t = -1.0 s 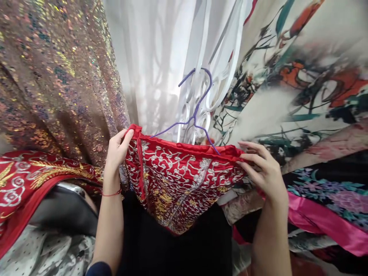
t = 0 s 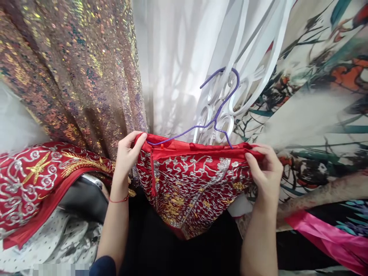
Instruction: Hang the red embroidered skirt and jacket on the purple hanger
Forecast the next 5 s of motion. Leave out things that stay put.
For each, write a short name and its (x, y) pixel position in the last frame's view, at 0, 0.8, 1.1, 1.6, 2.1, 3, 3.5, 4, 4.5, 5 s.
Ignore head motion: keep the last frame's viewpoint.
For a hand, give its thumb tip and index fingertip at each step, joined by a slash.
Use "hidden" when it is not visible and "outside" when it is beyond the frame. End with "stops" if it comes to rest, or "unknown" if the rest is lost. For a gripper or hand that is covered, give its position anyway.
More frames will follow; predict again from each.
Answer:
red embroidered skirt: (193, 184) (197, 179) (205, 179) (204, 180) (204, 181) (204, 182) (205, 181) (206, 179) (210, 179) (206, 177)
left hand: (145, 135)/(145, 140) (164, 161)/(149, 150) (153, 167)/(156, 166) (146, 180)/(150, 177) (151, 170)/(147, 169) (141, 183)/(139, 182) (150, 180)/(150, 179) (155, 182)/(151, 172) (131, 167)/(136, 172) (152, 155)/(152, 155)
right hand: (246, 154)/(248, 150) (236, 168)/(259, 164) (174, 178)/(167, 171) (162, 173)/(157, 174) (147, 188)/(143, 193) (145, 182)/(139, 185) (169, 181)/(161, 177) (157, 178)/(154, 177) (189, 164)/(185, 169) (158, 166)/(161, 162)

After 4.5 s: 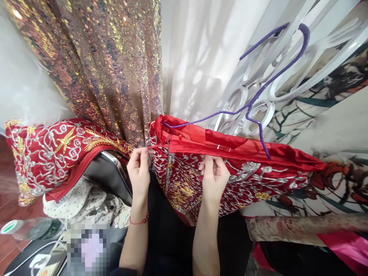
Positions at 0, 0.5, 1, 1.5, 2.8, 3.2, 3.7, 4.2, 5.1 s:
red embroidered skirt: (230, 172) (226, 170) (231, 171) (239, 176) (249, 185) (255, 188) (226, 189) (245, 174) (242, 181)
left hand: (146, 149)/(150, 155) (168, 140)/(167, 140) (168, 124)/(171, 126) (154, 129)/(159, 129) (156, 125)/(155, 126) (151, 126)/(152, 128) (149, 119)/(147, 122) (161, 120)/(169, 118) (169, 109)/(170, 109)
right hand: (207, 154)/(201, 159) (172, 151)/(176, 148) (182, 123)/(176, 128) (184, 141)/(181, 144) (195, 130)/(189, 131) (199, 137)/(194, 137) (203, 136)/(197, 138) (269, 162)/(281, 153) (314, 153)/(312, 153)

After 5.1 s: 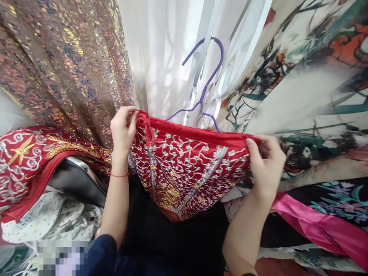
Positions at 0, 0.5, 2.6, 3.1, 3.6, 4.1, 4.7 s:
red embroidered skirt: (184, 165) (181, 168) (191, 176) stops
red and gold embroidered jacket: (32, 159) (32, 159) (60, 185) (80, 154) (121, 156) (122, 135) (129, 167)
left hand: (135, 112)/(137, 112) (136, 123)/(135, 119) outside (86, 182)/(28, 170) (108, 176)/(113, 173) (102, 169)/(107, 166) (102, 162)/(84, 146)
right hand: (253, 139)/(253, 139) (232, 143)/(230, 137) (64, 150)/(82, 113) (78, 99)/(59, 89) (127, 105)/(133, 108) (141, 69)/(140, 70) (156, 107)/(150, 107)

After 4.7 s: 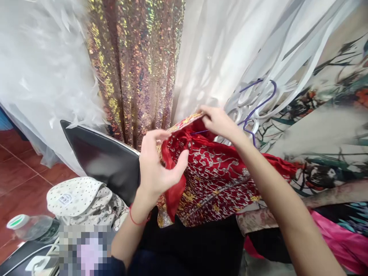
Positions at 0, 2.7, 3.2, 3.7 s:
left hand: (183, 150)/(173, 136) (219, 129)/(219, 136) (199, 136)/(202, 126) (187, 148)/(172, 143)
right hand: (206, 116)/(196, 115) (224, 147)/(234, 155) (245, 148)/(242, 155) (246, 159)/(240, 161)

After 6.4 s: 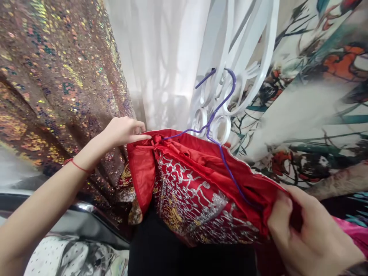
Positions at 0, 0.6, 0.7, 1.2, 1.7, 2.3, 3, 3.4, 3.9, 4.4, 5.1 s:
red and gold embroidered jacket: (190, 150) (156, 166) (155, 159) (254, 161) (193, 150) (194, 147) (190, 147) (161, 166) (162, 167) (252, 175) (259, 172)
purple wire hanger: (208, 126) (210, 120) (212, 120) (215, 123) (213, 122) (213, 122) (213, 122) (214, 120) (216, 121) (214, 123) (217, 122)
left hand: (149, 136)/(142, 135) (241, 153)/(226, 143) (242, 157)/(225, 147) (239, 144)/(238, 140) (227, 174)/(236, 168) (242, 169)/(242, 170) (236, 166)/(229, 157) (237, 154)/(230, 140) (242, 152)/(231, 141) (238, 161)/(232, 144) (257, 153)/(231, 136)
right hand: (267, 204)/(265, 185) (265, 160)/(260, 152) (265, 160)/(260, 151) (311, 177)/(312, 167) (260, 185)/(266, 178) (277, 186)/(273, 183) (292, 186)/(290, 187) (294, 191)/(294, 192) (262, 205)/(259, 200) (339, 187)/(324, 175) outside

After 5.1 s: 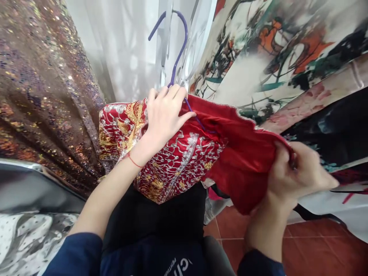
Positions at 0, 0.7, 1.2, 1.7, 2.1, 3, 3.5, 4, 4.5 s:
red and gold embroidered jacket: (207, 134) (165, 142) (159, 133) (159, 134) (162, 142) (163, 143) (166, 151) (161, 149) (166, 154)
left hand: (202, 112)/(185, 100) (162, 143)/(137, 123) (167, 129)/(162, 142) (149, 148)/(145, 140) (106, 109)/(104, 102) (170, 189)/(160, 179) (150, 175)/(151, 169) (152, 171)/(147, 172) (137, 173)/(134, 171)
right hand: (278, 147)/(278, 145) (173, 164)/(176, 159) (173, 123)/(167, 126) (163, 155)/(161, 146) (204, 152)/(214, 136) (208, 149)/(217, 134) (235, 164)/(234, 166) (213, 172)/(214, 174) (137, 137)/(148, 136)

